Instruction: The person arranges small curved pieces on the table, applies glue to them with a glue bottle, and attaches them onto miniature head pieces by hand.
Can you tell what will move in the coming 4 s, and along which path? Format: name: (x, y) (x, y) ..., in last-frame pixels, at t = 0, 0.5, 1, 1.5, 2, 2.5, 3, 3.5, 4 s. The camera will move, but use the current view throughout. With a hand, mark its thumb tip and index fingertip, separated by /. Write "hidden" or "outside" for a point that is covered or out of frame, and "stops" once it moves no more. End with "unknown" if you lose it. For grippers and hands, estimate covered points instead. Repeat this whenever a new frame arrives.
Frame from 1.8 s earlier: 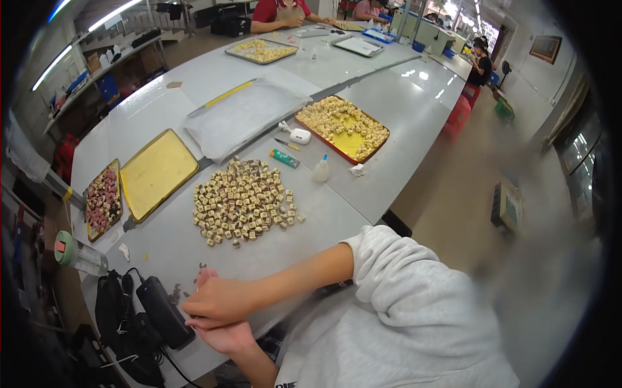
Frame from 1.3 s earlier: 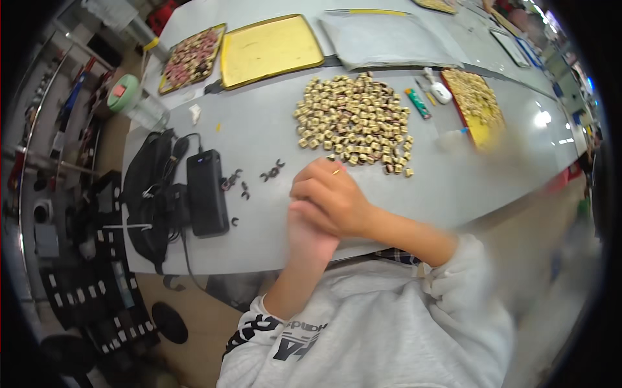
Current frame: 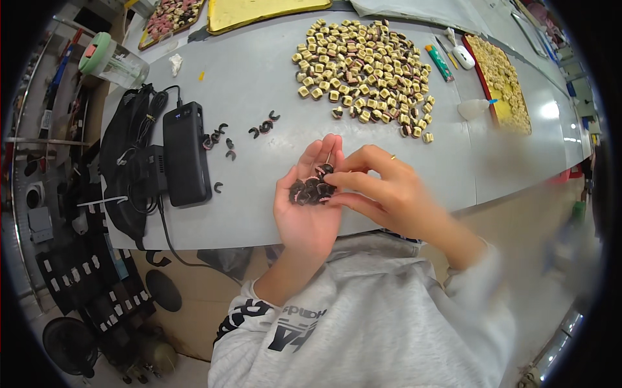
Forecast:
handful of dark curved pieces: (312, 188) (348, 182) (348, 180) (347, 183) (336, 180) (347, 191) (321, 187) (333, 196) (324, 193)
dark curved piece with pink edge: hidden (369, 179) (394, 176) (398, 172) stops
dark curved piece with pink edge: hidden hidden hidden (356, 193) (415, 167) (419, 166) stops
dark curved piece with pink edge: hidden hidden hidden hidden hidden (366, 187) (376, 198) stops
dark curved piece with pink edge: hidden hidden hidden hidden hidden hidden hidden (348, 172) (368, 154)
left hand: (295, 169)/(318, 142) (326, 160)/(355, 136) (328, 159)/(352, 125) (333, 164)/(350, 128) (320, 164)/(334, 125) (327, 172)/(353, 132) (304, 171)/(320, 130) (312, 179)/(339, 133) (310, 178)/(329, 134)
right hand: (342, 200)/(337, 181) (378, 191)/(380, 173) (391, 192)/(399, 171) (369, 209)/(370, 197) (420, 182)/(423, 173) (380, 191)/(373, 180) (389, 202)/(386, 191) (362, 185)/(357, 168) (376, 165)/(370, 149)

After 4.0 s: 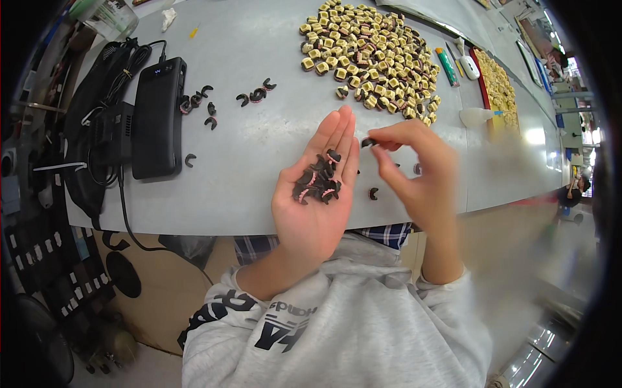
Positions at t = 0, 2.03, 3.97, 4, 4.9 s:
handful of dark curved pieces: (318, 179) hidden (277, 195) (277, 196) (294, 200)
dark curved piece with pink edge: (368, 143) hidden (399, 173) stops
right hand: (380, 155)/(377, 136) (313, 136)/(306, 124) outside/(359, 387) outside (328, 239)/(319, 223)

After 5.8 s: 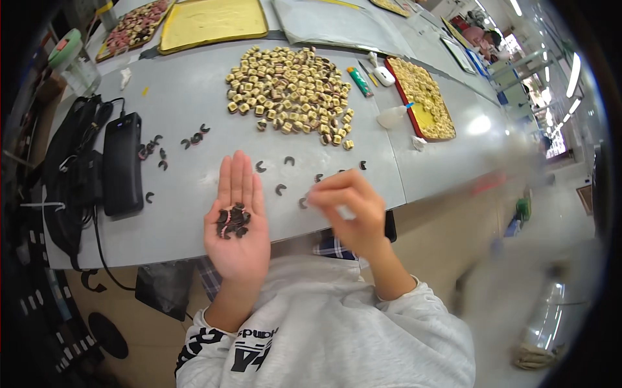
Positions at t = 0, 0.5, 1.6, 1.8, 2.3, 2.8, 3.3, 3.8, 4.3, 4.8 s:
handful of dark curved pieces: (233, 220) (242, 221) (256, 223) (258, 224) (261, 225) (260, 226) (261, 227) (262, 228) (267, 227) (281, 227)
dark curved piece with pink edge: (307, 197) (382, 165) stops
dark curved piece with pink edge: hidden hidden hidden (277, 217) (315, 212) (344, 197) (337, 198) hidden hidden hidden
left hand: (219, 201)/(226, 158) (227, 203)/(236, 160) (248, 202)/(268, 159) unknown
right hand: (317, 203)/(316, 198) (388, 168)/(390, 167) (293, 222)/(287, 210) (293, 225)/(288, 214) (321, 221)/(324, 213) (346, 203)/(348, 188) (345, 204)/(344, 193) (334, 208)/(332, 197) (288, 225)/(285, 211) (298, 220)/(300, 211)

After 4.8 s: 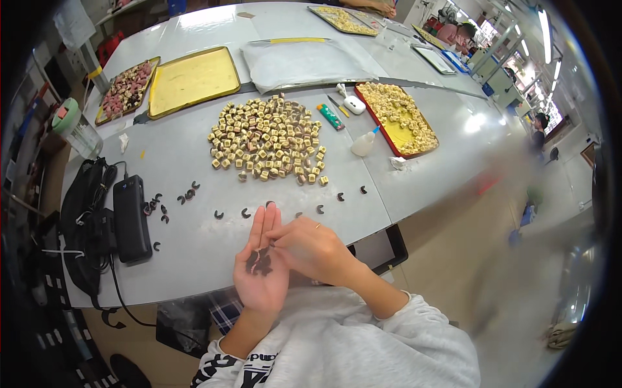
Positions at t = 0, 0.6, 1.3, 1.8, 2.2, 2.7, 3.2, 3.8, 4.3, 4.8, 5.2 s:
glue bottle with blue nozzle: (363, 144) (363, 144) (363, 144) (363, 144) (363, 144) (363, 144) (363, 144) (363, 144) (374, 138) stops
handful of dark curved pieces: (259, 261) (258, 258) (258, 255) (251, 259) (246, 257) hidden hidden (183, 232) stops
dark curved piece with pink edge: (273, 242) (347, 180) stops
dark curved piece with pink edge: hidden hidden hidden hidden (257, 254) (293, 197) stops
right hand: (282, 254)/(281, 246) (353, 190)/(350, 181) (297, 244)/(294, 232) (268, 265)/(265, 254) (268, 257)/(266, 250) (312, 187)/(312, 183) (382, 140)/(403, 128) (370, 143)/(372, 133) (374, 141)/(377, 134) (366, 144)/(371, 133) (371, 140)/(376, 131)

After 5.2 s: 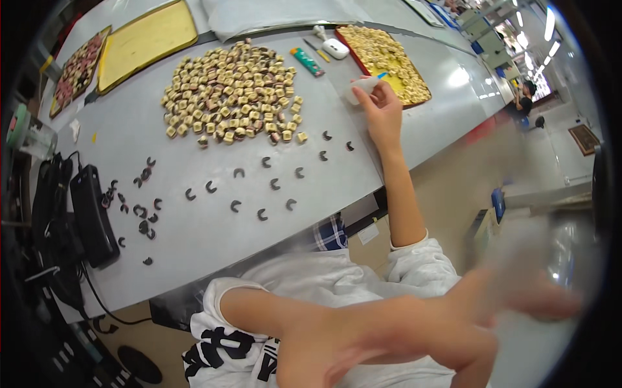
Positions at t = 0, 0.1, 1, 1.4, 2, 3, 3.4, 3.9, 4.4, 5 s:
glue bottle with blue nozzle: (363, 89) (362, 90) (186, 135) (181, 151) (178, 155) (197, 142) (197, 141) (197, 139) (217, 157) (216, 159)
left hand: outside/(397, 381) outside/(389, 380) (198, 210)/(174, 200) (199, 206)/(174, 205) (198, 206)/(174, 205) (196, 207)/(171, 201) (196, 207)/(171, 202) (195, 207)/(168, 199) (161, 287)/(159, 299) (138, 354)/(148, 361)
right hand: (356, 89)/(361, 79) (358, 88)/(362, 79) (231, 108)/(222, 103) (209, 133)/(221, 129) (202, 142)/(220, 136) (227, 122)/(236, 120) (225, 125)/(237, 122) (229, 118)/(240, 118) (246, 152)/(255, 141) (246, 154)/(258, 140)

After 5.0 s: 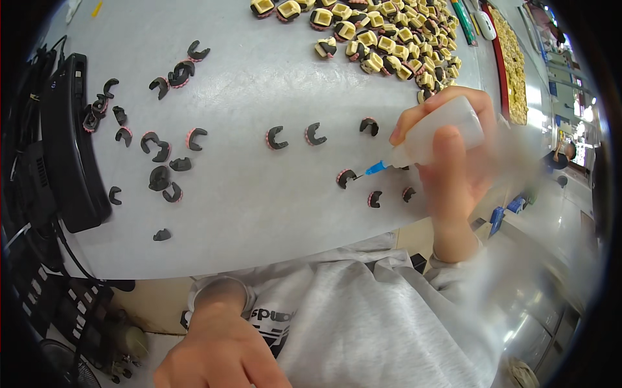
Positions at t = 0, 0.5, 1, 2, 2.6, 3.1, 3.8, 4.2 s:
glue bottle with blue nozzle: (438, 135) (466, 119) (443, 137) (455, 107) (467, 112) (481, 158) (452, 178) (455, 176)
left hand: outside outside outside/(212, 382) unknown
right hand: (449, 134)/(432, 99) (488, 101)/(462, 84) (449, 123)/(439, 103) (473, 90)/(458, 82) (482, 96)/(468, 83) (508, 155)/(489, 123) (466, 176)/(455, 153) (469, 168)/(458, 149)

